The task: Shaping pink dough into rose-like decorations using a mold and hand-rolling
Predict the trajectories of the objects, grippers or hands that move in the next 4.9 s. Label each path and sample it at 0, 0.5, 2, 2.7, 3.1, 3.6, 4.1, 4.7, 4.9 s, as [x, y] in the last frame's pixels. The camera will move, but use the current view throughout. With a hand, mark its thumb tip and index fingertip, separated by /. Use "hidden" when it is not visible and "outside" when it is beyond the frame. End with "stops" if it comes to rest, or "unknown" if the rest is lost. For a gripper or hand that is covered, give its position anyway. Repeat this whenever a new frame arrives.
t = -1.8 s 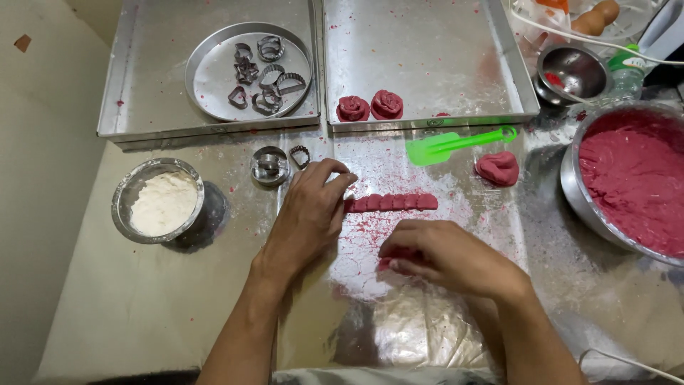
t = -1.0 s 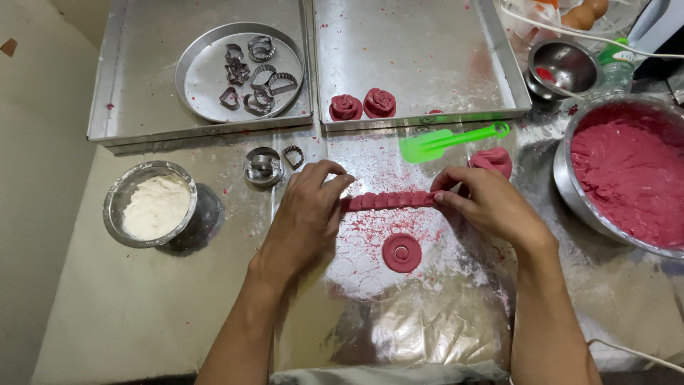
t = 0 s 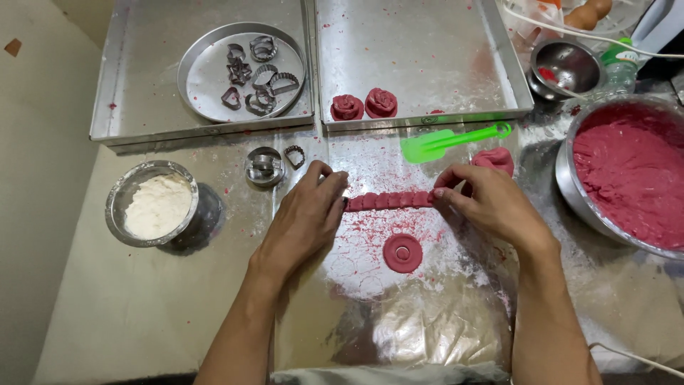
small pink dough petal piece: hidden hidden [437, 199] [401, 201] [395, 199] [454, 159] [511, 143] [499, 150] [498, 151]
left hand: [340, 202]/[348, 185] [361, 198]/[352, 184] [377, 203]/[398, 175] [403, 213]/[404, 191] [397, 208]/[399, 190] [375, 194]/[384, 176] [345, 175]/[354, 167] stops
right hand: [443, 194]/[439, 191] [444, 192]/[438, 191] [442, 194]/[438, 191] [406, 202]/[397, 194] [397, 199]/[388, 192] [457, 159]/[453, 149] [519, 141]/[517, 136] [509, 148]/[505, 143] [508, 150]/[505, 144]

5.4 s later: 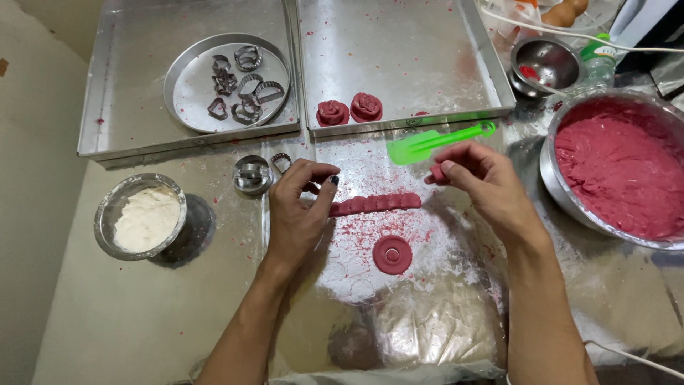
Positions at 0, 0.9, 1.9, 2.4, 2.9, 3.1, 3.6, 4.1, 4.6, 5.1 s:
small pink dough petal piece: [437, 171] [384, 208] [381, 200] [416, 198] [418, 198] [418, 197] [417, 200] [418, 201] [414, 201] [420, 203]
left hand: [331, 181]/[338, 172] [381, 212]/[386, 196] [388, 204]/[387, 194] [374, 202]/[376, 196] stops
right hand: [443, 163]/[436, 155] [388, 212]/[380, 202] [377, 214]/[376, 181] [423, 200]/[410, 190] [420, 200]/[415, 188] [418, 199]/[412, 187] [416, 196]/[412, 186] [420, 192]/[415, 185] [415, 201]/[414, 194] [425, 210]/[426, 205]

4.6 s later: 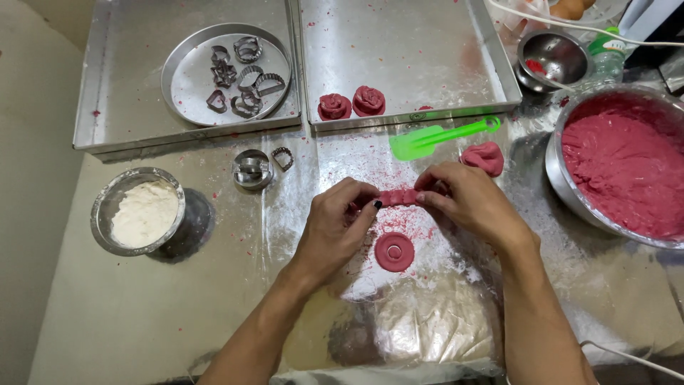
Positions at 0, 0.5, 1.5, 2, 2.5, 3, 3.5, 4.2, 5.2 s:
small pink dough petal piece: [418, 197] [424, 199] [425, 197] [421, 197] [419, 197] [427, 196] [425, 196] [434, 186] [434, 186]
left hand: [376, 202]/[381, 197] [376, 202]/[380, 196] [372, 202]/[378, 195] [373, 203]/[380, 197] [374, 202]/[380, 196] [372, 202]/[377, 196] [369, 202]/[376, 196] [377, 241]/[385, 226] [384, 249]/[398, 224]
right hand: [418, 197]/[417, 190] [428, 206]/[430, 201] [422, 198]/[419, 199] [419, 199]/[419, 197] [418, 196]/[424, 192] [432, 209]/[432, 195] [427, 206]/[428, 193] [397, 248]/[394, 237] [410, 251]/[408, 245]

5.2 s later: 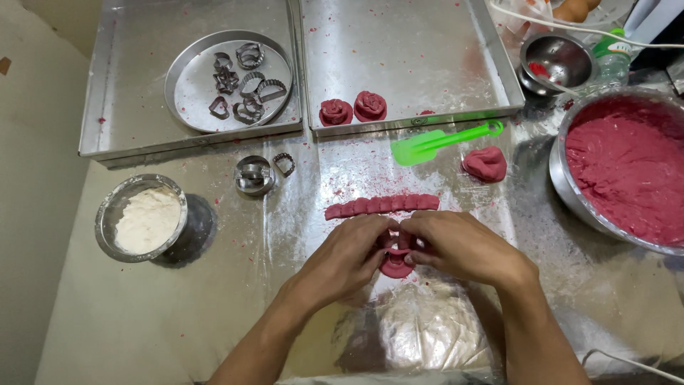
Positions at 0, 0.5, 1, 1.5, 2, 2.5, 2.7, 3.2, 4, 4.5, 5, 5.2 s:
pink dough ring: [397, 262] [397, 262] [413, 151] [409, 88] [407, 98] stops
small steel bowl of flour: [141, 217] [141, 217] [141, 217] [141, 217] [141, 217] [141, 217] [141, 217] [141, 217] [254, 154] [246, 171] [300, 202] [315, 191]
tiny round pink dough cutout: [395, 256] [395, 256] [395, 256] [395, 256] [395, 256] [395, 256] [395, 256] [395, 256] [395, 256] [441, 218] [492, 175] hidden
left hand: [386, 255]/[399, 230] [386, 268]/[399, 242] [412, 144]/[417, 135] [399, 76]/[406, 75] [400, 84]/[407, 84] [391, 83]/[400, 75] [392, 68]/[399, 64] [304, 109]/[317, 98] [234, 137]/[221, 118] [209, 161]/[208, 142] [261, 200]/[277, 157] [270, 194]/[282, 151]
right hand: [412, 258]/[410, 251] [409, 264]/[409, 262] [417, 150]/[412, 146] [412, 88]/[410, 86] [411, 94]/[411, 94] [415, 97]/[415, 93] [417, 77]/[416, 79] [438, 129]/[436, 129] [433, 197]/[432, 193] [459, 250]/[464, 253] [497, 180]/[496, 171] [506, 156]/[508, 153]

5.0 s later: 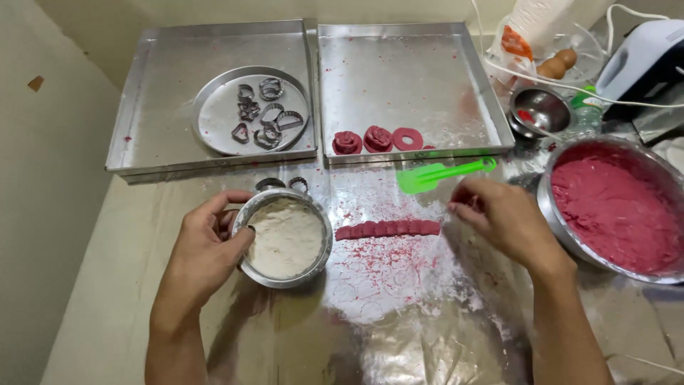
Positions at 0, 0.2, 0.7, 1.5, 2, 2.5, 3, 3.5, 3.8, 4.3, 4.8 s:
small steel bowl of flour: [282, 237] [296, 226] [322, 219] [318, 224] [326, 235] [294, 224] [256, 201] [261, 200] [264, 201] [264, 203] [303, 221]
left hand: [247, 237]/[262, 198] [256, 231]/[267, 192] [289, 227]/[290, 192] [286, 223]/[288, 201] [296, 236]/[298, 205] [261, 229]/[262, 199] [223, 214]/[218, 184] [229, 211]/[224, 183] [229, 212]/[225, 183] [230, 212]/[227, 185] [275, 222]/[279, 197]
right hand: [455, 211]/[453, 203] [462, 189]/[463, 187] [456, 197]/[449, 192] [450, 184]/[447, 183] [321, 293]/[324, 248] [365, 254]/[345, 214] [329, 256]/[314, 239] [328, 256]/[318, 237] [323, 260]/[316, 237] [318, 261]/[318, 230] [318, 281]/[317, 238]

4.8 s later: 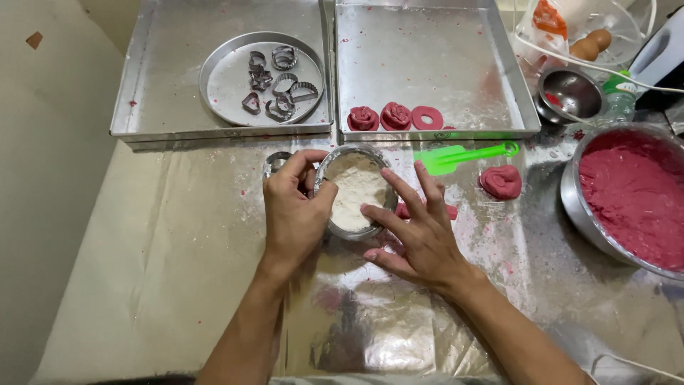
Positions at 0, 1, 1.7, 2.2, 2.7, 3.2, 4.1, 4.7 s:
small steel bowl of flour: [355, 190] [310, 166] [323, 174] [344, 186] [310, 169] [313, 169] [316, 170] [348, 187]
left hand: [323, 188]/[331, 162] [275, 171]/[277, 141] [293, 176]/[297, 148] [313, 184]/[318, 159] [279, 173]/[281, 146] [279, 174]/[283, 146] [282, 175]/[286, 146] [317, 185]/[323, 159]
right hand: [361, 254]/[363, 210] [357, 241]/[365, 203] [366, 235]/[376, 189] [364, 250]/[376, 194] [352, 250]/[357, 209] [354, 246]/[362, 202] [365, 230]/[377, 192] [364, 249]/[373, 199]

